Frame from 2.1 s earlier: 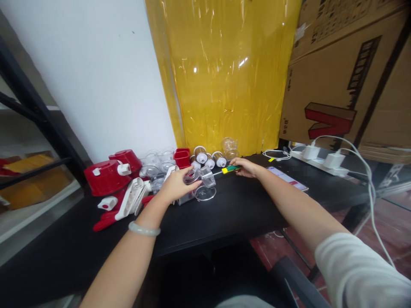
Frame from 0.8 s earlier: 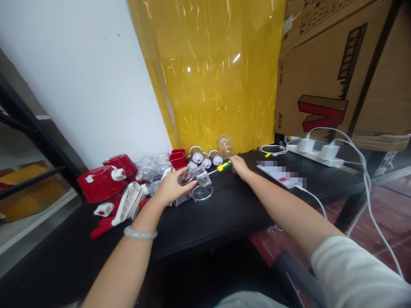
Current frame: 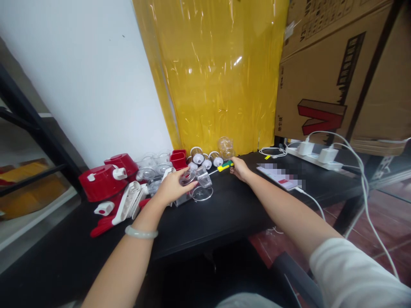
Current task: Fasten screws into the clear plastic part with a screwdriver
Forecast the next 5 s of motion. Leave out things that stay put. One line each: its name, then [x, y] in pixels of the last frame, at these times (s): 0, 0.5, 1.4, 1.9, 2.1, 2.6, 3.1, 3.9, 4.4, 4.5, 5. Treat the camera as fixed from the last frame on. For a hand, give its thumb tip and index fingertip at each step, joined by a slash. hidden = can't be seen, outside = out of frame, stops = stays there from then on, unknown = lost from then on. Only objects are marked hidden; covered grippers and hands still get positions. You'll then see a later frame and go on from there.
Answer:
left hand: [196, 183]/[190, 167] [196, 183]/[190, 167] [196, 183]/[190, 167] [196, 183]/[190, 167] [196, 184]/[191, 166] [197, 182]/[191, 166] [196, 181]/[191, 166] [195, 181]/[191, 167] [195, 181]/[191, 168] [195, 182]/[189, 168] [195, 181]/[186, 181]

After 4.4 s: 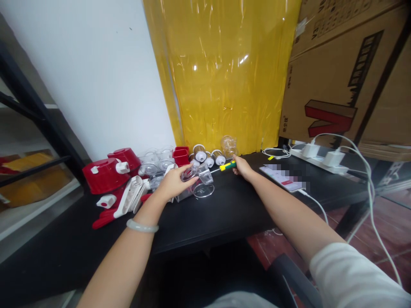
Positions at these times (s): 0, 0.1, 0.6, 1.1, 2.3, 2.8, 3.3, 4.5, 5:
left hand: [197, 178]/[193, 165] [197, 178]/[192, 165] [197, 178]/[188, 177] [197, 178]/[189, 181] stops

